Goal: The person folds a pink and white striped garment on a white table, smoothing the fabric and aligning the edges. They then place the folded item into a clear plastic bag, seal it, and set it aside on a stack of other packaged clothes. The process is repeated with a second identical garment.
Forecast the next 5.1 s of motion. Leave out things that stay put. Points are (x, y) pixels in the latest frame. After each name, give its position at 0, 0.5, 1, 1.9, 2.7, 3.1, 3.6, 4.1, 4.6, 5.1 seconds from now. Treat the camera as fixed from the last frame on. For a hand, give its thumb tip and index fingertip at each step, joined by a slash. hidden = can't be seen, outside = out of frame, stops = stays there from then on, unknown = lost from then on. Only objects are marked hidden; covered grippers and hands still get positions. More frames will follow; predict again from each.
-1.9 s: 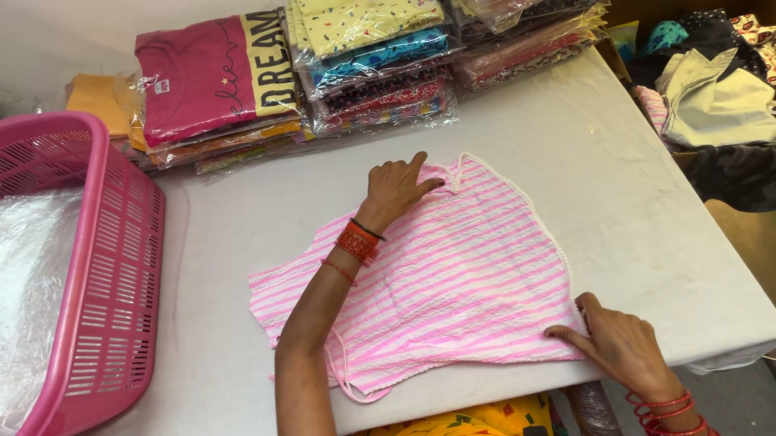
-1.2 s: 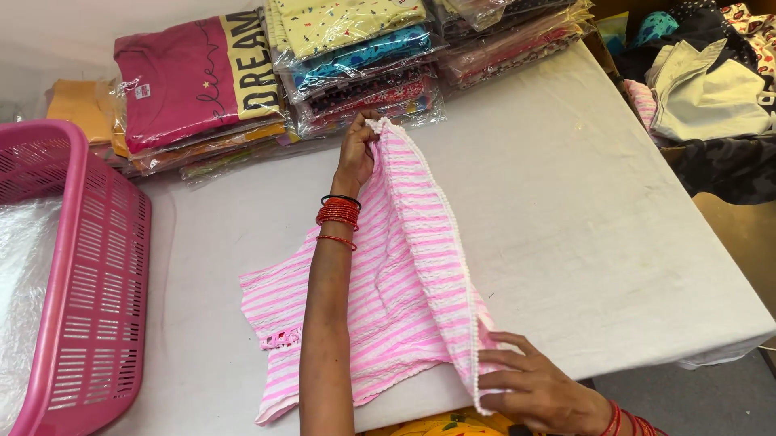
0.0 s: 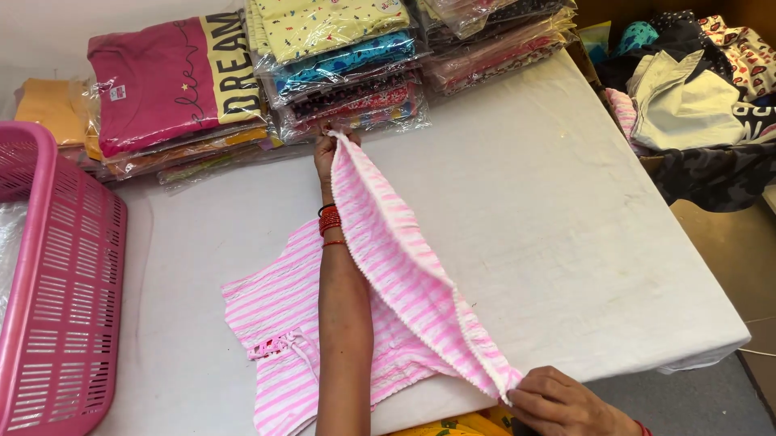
pink and white striped garment: (382, 297) (400, 283) (430, 275) (423, 261) (438, 257) (442, 252) (438, 251) (432, 266) (435, 273) (441, 264)
left hand: (339, 134)/(330, 127) (395, 104)/(398, 91) (446, 119)/(455, 94) (301, 224)/(290, 222) (345, 280)/(339, 255) (352, 387)/(353, 352) (312, 360)/(315, 352) (298, 385)/(297, 374) (355, 255)/(358, 252) (363, 363)/(348, 326)
right hand: (521, 419)/(515, 407) (557, 389)/(547, 371) (603, 326)/(606, 299) (435, 299)/(422, 257) (495, 365)/(476, 305) (542, 387)/(537, 334) (568, 360)/(540, 334) (556, 375)/(527, 351) (555, 375)/(527, 350) (556, 386)/(526, 357)

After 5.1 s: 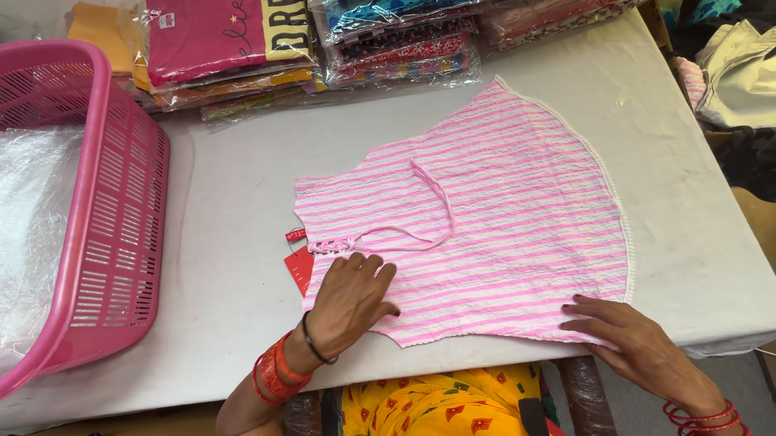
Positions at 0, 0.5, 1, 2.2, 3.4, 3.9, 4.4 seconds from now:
pink and white striped garment: (479, 224) (476, 214) (472, 204) (471, 225) (469, 239) (463, 236) (470, 234)
left hand: (397, 310)/(385, 274) (334, 328)/(334, 314) (329, 264)/(319, 246) (318, 208)/(310, 182) (316, 232)/(325, 222) (438, 235)/(433, 193) (446, 226)/(437, 190)
right hand: (588, 352)/(560, 321) (593, 311)/(583, 296) (580, 238)/(579, 212) (505, 136)/(489, 116) (535, 205)/(527, 185) (496, 195)/(498, 153) (540, 188)/(538, 151)

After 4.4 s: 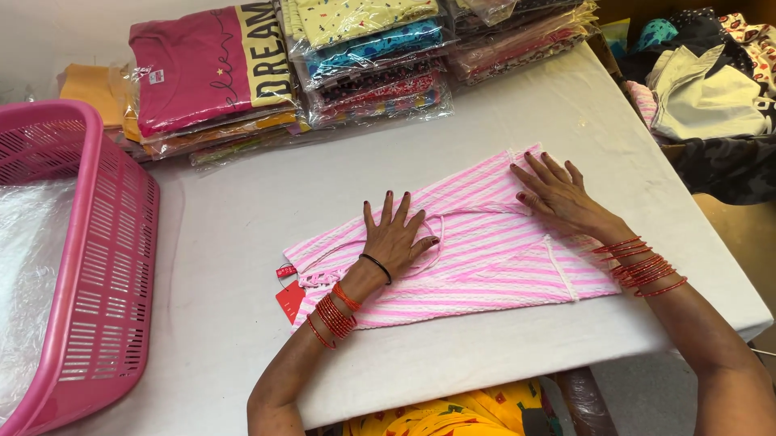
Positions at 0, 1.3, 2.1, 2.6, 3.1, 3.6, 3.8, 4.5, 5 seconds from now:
pink and white striped garment: (461, 248) (474, 259) (450, 258) (447, 261) (447, 265) (419, 259) (395, 245) (362, 264) (365, 265)
left hand: (437, 242)/(425, 209) (517, 164)/(547, 155) (494, 157)/(503, 155) (542, 190)/(547, 169) (527, 182)/(538, 187) (457, 171)/(453, 177) (397, 181)/(394, 185) (314, 227)/(326, 217) (361, 282)/(327, 238)
right hand: (522, 199)/(517, 165) (580, 282)/(630, 235) (556, 306)/(566, 266) (568, 281)/(587, 242) (550, 279)/(576, 276) (496, 289)/(503, 267) (420, 304)/(421, 281) (350, 352)/(334, 316) (393, 237)/(383, 196)

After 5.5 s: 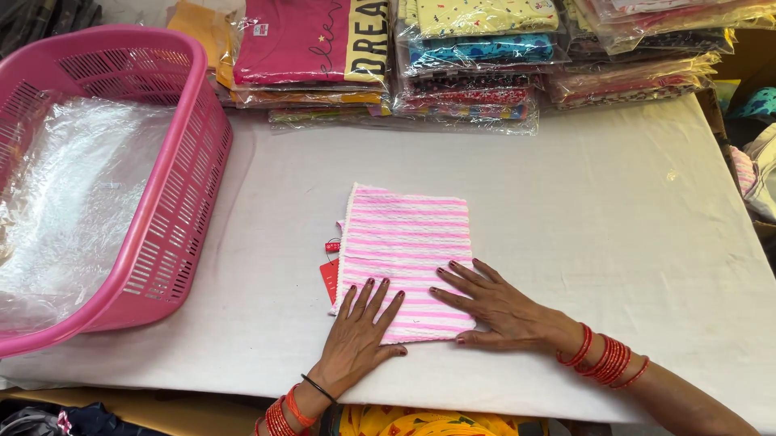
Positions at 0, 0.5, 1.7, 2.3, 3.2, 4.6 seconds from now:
pink and white striped garment: (405, 264) (413, 264) (501, 253) (500, 253) (508, 259) (504, 258)
left hand: (412, 361)/(400, 292) (345, 345)/(373, 298) (439, 249)/(439, 242) (447, 256)/(442, 231) (437, 241)/(428, 217) (446, 255)/(427, 220)
right hand: (455, 337)/(433, 285) (473, 303)/(444, 288) (498, 183)/(502, 182) (526, 276)/(525, 228) (549, 332)/(546, 281) (551, 303)/(562, 298)

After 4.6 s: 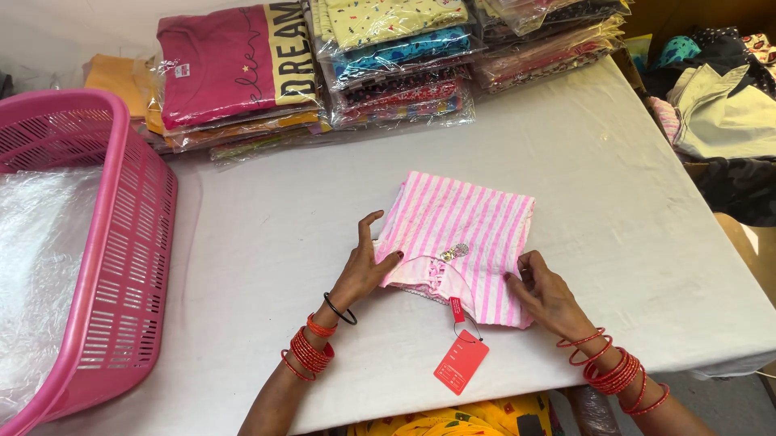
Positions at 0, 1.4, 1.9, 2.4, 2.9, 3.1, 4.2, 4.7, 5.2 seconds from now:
pink and white striped garment: (458, 246) (492, 229) (498, 233) (502, 225) stops
clear plastic bag: hidden hidden hidden hidden (3, 253) outside (311, 219) (317, 219) (309, 223)
left hand: (403, 255)/(380, 225) (470, 280)/(484, 250) (55, 286)/(17, 272) (80, 307)/(68, 303) (29, 273)/(24, 281) (76, 232)/(76, 230) (396, 239)/(358, 205) (367, 265)/(365, 264) (366, 273)/(365, 269)
right hand: (510, 279)/(520, 271) (544, 275)/(521, 230) (555, 261)/(533, 226) (558, 251)/(542, 218) stops

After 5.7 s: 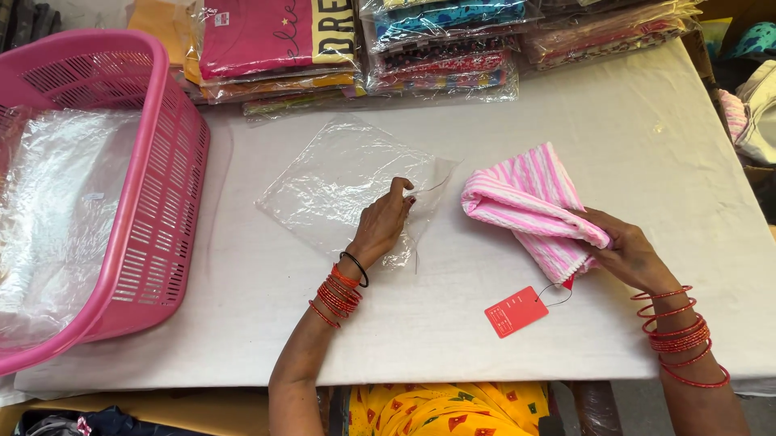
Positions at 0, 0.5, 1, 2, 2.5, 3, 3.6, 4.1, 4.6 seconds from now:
pink and white striped garment: (535, 208) (531, 216) (450, 225) (454, 224) (379, 198) (337, 174) (353, 177) (364, 180) (367, 176)
clear plastic bag: (354, 191) (362, 186) (358, 186) (364, 189) (373, 186) (374, 192) (376, 186) stops
left hand: (412, 201)/(406, 189) (416, 200)/(413, 194) (408, 193)/(418, 182) (443, 220)/(465, 184) (465, 242)/(488, 213) (466, 240)/(481, 215) (459, 244)/(481, 220) (465, 234)/(473, 206) (468, 241)/(481, 216)
right hand: (587, 248)/(575, 212) (597, 251)/(573, 216) (521, 240)/(488, 213) (499, 237)/(473, 209) (442, 233)/(443, 219) (379, 197)/(367, 168) (400, 185)/(386, 157) (392, 199)/(380, 163) (359, 244)/(337, 203)

